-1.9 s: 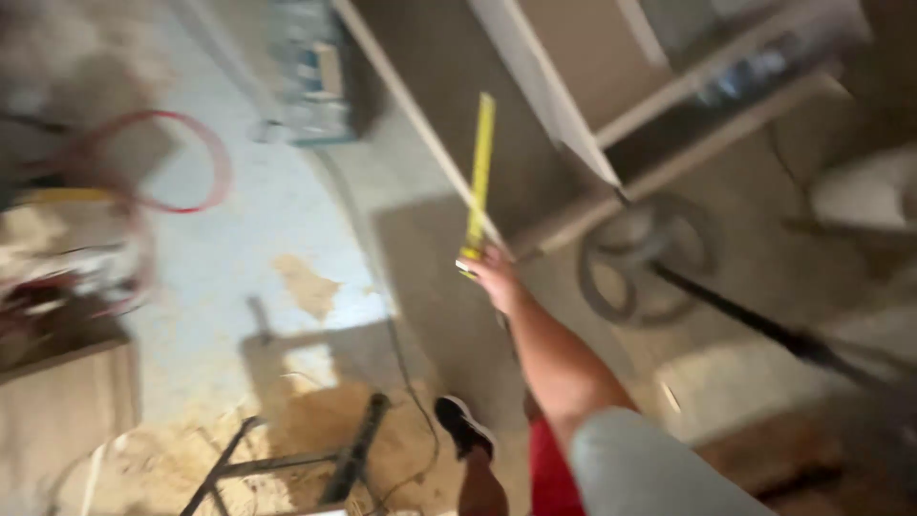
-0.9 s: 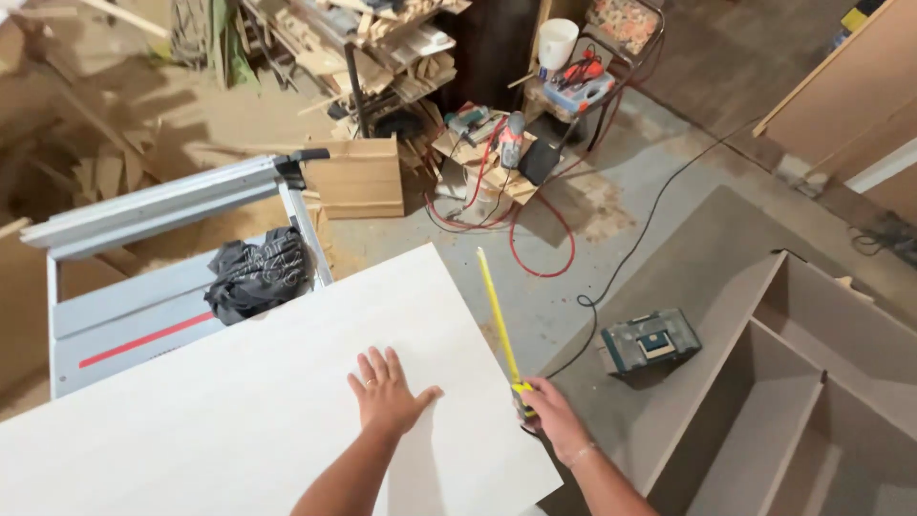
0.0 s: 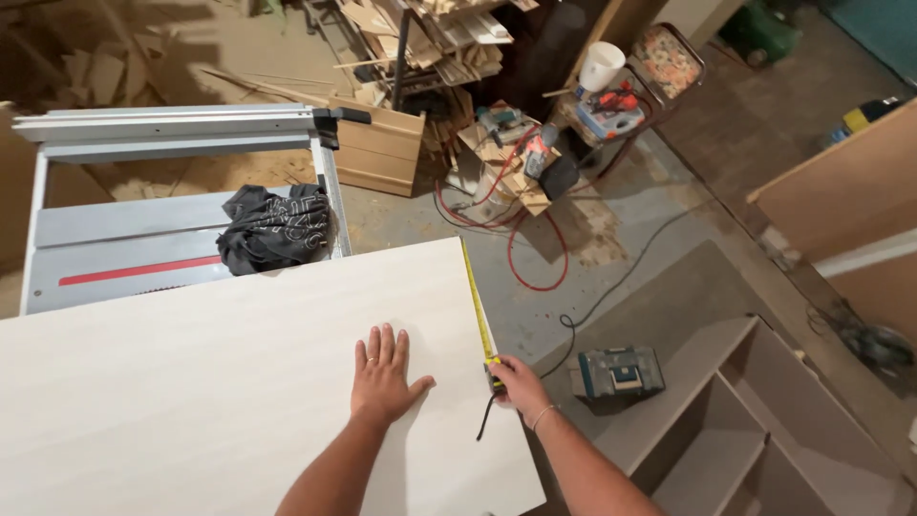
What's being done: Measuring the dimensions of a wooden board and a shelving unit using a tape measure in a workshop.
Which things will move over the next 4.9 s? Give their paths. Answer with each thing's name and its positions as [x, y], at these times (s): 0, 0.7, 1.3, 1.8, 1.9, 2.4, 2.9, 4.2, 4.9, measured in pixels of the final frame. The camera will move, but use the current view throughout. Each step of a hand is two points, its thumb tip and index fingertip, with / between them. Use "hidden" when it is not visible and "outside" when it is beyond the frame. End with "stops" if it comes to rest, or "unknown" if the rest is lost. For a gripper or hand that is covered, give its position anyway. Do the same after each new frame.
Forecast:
left hand: [434, 379]/[402, 334] [435, 377]/[403, 331] [433, 374]/[400, 333] [429, 375]/[398, 334] [428, 375]/[398, 334] [429, 374]/[399, 334] [429, 373]/[399, 333] [494, 330]/[481, 297] [493, 335]/[481, 299]
right hand: [490, 365]/[490, 363] [490, 369]/[493, 362] [492, 368]/[494, 362] [493, 367]/[494, 358] [492, 369]/[492, 359] [493, 370]/[491, 363] [494, 368]/[495, 361] [498, 380]/[502, 354] [489, 296]/[478, 286]

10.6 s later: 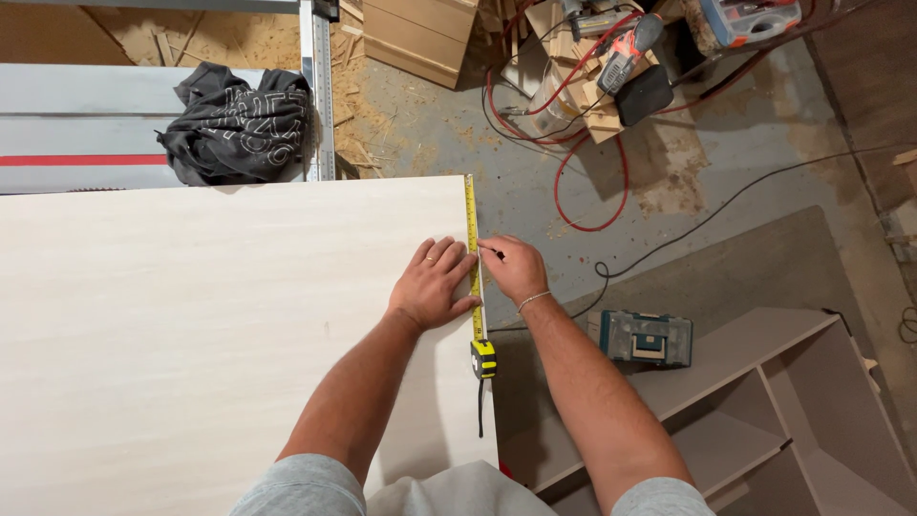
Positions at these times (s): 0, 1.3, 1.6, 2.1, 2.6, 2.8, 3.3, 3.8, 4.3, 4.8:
right hand: [485, 250]/[478, 243] [484, 250]/[478, 243] [482, 255]/[484, 226] [482, 360]/[496, 316] [468, 381]/[489, 329] [471, 382]/[496, 329] [464, 372]/[490, 318] [462, 369]/[479, 317] [460, 369]/[476, 320] [461, 369]/[471, 326]

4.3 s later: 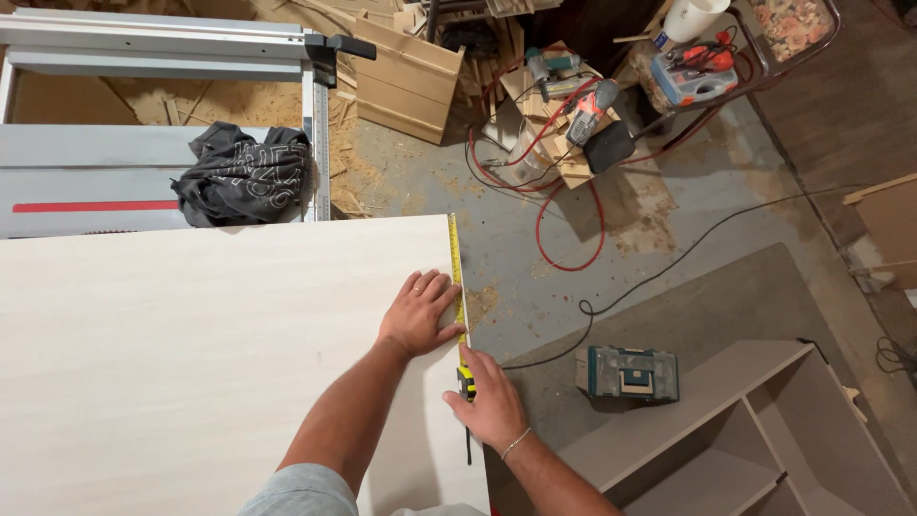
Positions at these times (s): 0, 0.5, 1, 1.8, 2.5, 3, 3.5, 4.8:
yellow and black tape measure: [467, 381] [467, 381] [466, 383] [466, 382] [465, 384] [465, 385] [460, 360] [378, 482]
left hand: [466, 329]/[460, 285] [466, 328]/[460, 286] [465, 329]/[459, 286] [465, 329]/[458, 286] [464, 329]/[459, 286] [464, 329]/[458, 286] [455, 317]/[445, 285] [371, 440]/[390, 438]
right hand: [448, 394]/[462, 346] [449, 394]/[458, 352] [449, 394]/[456, 357] [450, 393]/[456, 358] [450, 393]/[456, 359] [451, 398]/[458, 360] [455, 370]/[465, 342] [390, 458]/[373, 441]

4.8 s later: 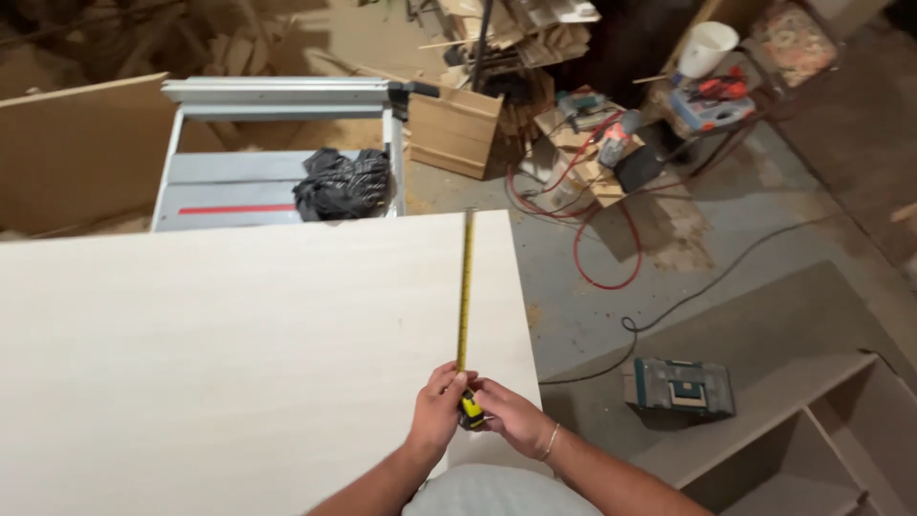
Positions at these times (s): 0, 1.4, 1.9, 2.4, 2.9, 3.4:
yellow and black tape measure: [470, 409] [464, 476] outside outside outside outside
left hand: [463, 375]/[476, 378] [471, 397]/[472, 402] [451, 236]/[456, 242] [538, 338]/[545, 345] [629, 464]/[627, 478] outside
right hand: [479, 389]/[462, 382] [454, 491]/[462, 460] outside outside outside outside

